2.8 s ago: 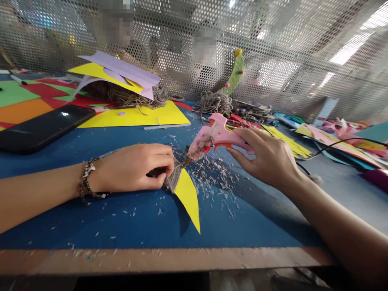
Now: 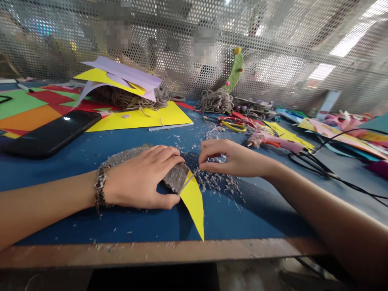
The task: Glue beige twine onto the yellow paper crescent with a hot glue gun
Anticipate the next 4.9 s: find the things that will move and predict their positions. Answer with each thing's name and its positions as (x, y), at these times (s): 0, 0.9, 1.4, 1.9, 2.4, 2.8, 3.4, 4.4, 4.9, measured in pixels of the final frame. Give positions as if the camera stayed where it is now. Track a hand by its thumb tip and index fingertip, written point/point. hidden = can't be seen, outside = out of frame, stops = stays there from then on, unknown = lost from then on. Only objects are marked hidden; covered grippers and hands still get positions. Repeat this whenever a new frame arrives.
yellow paper crescent partly covered in twine: (172, 174) (169, 174) (169, 174) (170, 174) (163, 166) (163, 166) (163, 166) (173, 167) (174, 168)
strand of beige twine: (198, 169) (193, 166) (192, 164) (191, 162) stops
left hand: (176, 195)/(184, 163) (179, 192)/(185, 161) (179, 194)/(184, 162) (178, 193)/(184, 162) (129, 131)/(137, 123) (90, 127)/(90, 122) (172, 176)/(186, 142) (180, 188)/(189, 161) (181, 189)/(187, 162)
right hand: (200, 168)/(200, 170) (197, 165)/(202, 170) (197, 164)/(202, 167) (198, 163)/(203, 164) stops

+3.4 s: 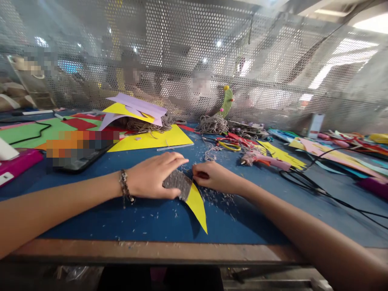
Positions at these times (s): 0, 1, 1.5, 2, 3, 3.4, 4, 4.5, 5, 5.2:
yellow paper crescent partly covered in twine: (173, 180) (177, 181) (178, 182) (178, 182) (179, 184) (179, 183) (181, 180) (180, 180) (182, 182) (182, 184)
left hand: (176, 189)/(187, 161) (183, 200)/(190, 177) (183, 201)/(188, 178) (183, 199)/(189, 179) (185, 199)/(191, 185) (185, 198)/(189, 190) (178, 198)/(188, 202) (168, 208)/(184, 209) (182, 188)/(187, 173) (182, 190)/(186, 176)
right hand: (198, 178)/(201, 181) (197, 177)/(202, 180) (197, 178)/(203, 180) (198, 177)/(203, 178) (193, 172)/(194, 175) stops

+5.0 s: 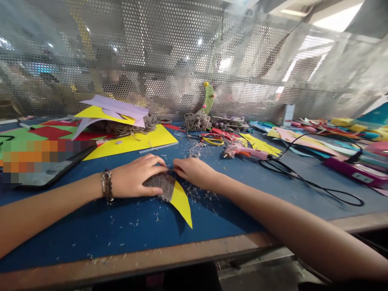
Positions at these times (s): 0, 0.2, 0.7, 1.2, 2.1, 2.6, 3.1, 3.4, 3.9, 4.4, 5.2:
yellow paper crescent partly covered in twine: (161, 183) (162, 184) (161, 184) (169, 171) (155, 185) (154, 184) (154, 184) (156, 184) (156, 184) (156, 186) (157, 187)
strand of beige twine: (175, 173) (175, 173) (176, 171) (178, 165) (173, 179) (173, 178) (173, 178) (175, 177) (178, 178) (179, 172) (181, 164)
left hand: (165, 188)/(171, 172) (165, 190)/(169, 175) (163, 192)/(169, 174) (167, 165)/(171, 166) (174, 204)/(168, 185) (173, 192)/(170, 184) (176, 191)/(173, 182) (175, 192)/(173, 184) (175, 192)/(175, 184) (180, 181)/(177, 186) (173, 169)/(171, 178)
right hand: (176, 169)/(176, 172) (177, 169)/(178, 172) (176, 167)/(181, 170) (173, 163)/(179, 168) (173, 181)/(179, 183) (174, 178)/(180, 181) (174, 178)/(182, 180) (176, 178)/(184, 180) (179, 179)/(183, 181) (179, 168)/(178, 170) (253, 145)/(265, 150)

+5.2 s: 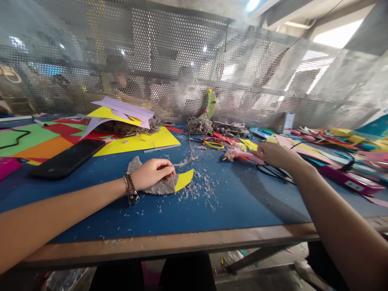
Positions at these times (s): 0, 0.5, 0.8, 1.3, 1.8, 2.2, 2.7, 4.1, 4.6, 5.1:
pink hot glue gun: (241, 155) (229, 146) (220, 139) (198, 157) (194, 162) (193, 161) (194, 160) (193, 161) (194, 159) (195, 158)
strand of beige twine: (183, 163) (181, 162) (180, 164) (174, 167) stops
left hand: (176, 168)/(173, 176) (172, 167)/(171, 174) (169, 170)/(169, 177) (167, 170)/(166, 179) stops

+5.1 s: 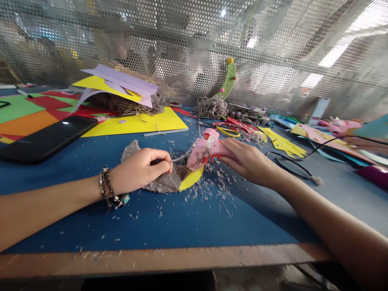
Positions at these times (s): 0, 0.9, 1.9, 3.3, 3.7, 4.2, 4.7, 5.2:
pink hot glue gun: (210, 147) (214, 142) (215, 140) (267, 149) (263, 142) stops
strand of beige twine: (178, 159) (179, 158) (179, 157) (184, 153) (183, 145) (192, 144) (177, 143) (189, 132)
left hand: (170, 164)/(167, 175) (170, 164)/(166, 175) (170, 164)/(166, 174) (171, 161)/(170, 172) (171, 162)/(165, 173) (171, 160)/(168, 172) (174, 157)/(169, 170) (173, 160)/(166, 173)
right hand: (217, 157)/(215, 150) (220, 153)/(221, 150) (222, 149)/(223, 148) (254, 137)/(261, 137) (195, 135)/(192, 139) (201, 122)/(193, 119) (182, 138)/(187, 146) (202, 110)/(203, 114)

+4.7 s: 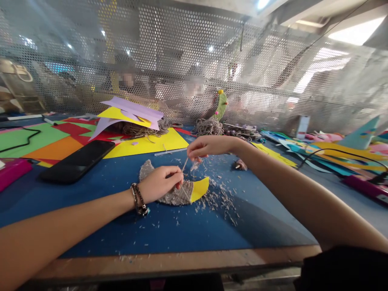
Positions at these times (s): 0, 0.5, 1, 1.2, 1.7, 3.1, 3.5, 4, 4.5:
strand of beige twine: (186, 162) (192, 152) (198, 153) (198, 153) (198, 162) (191, 179) stops
left hand: (184, 174)/(180, 186) (183, 177)/(178, 188) (179, 181)/(174, 192) (179, 181)/(174, 192) (184, 179)/(179, 190) (188, 203)/(189, 190) (183, 202)/(189, 183) (180, 203)/(191, 187) (181, 202)/(190, 190)
right hand: (189, 158)/(193, 165) (201, 132)/(202, 135) (207, 122)/(208, 122) (212, 125)/(213, 129) (205, 127)/(205, 131) (196, 189)/(194, 192) (200, 186)/(200, 190) stops

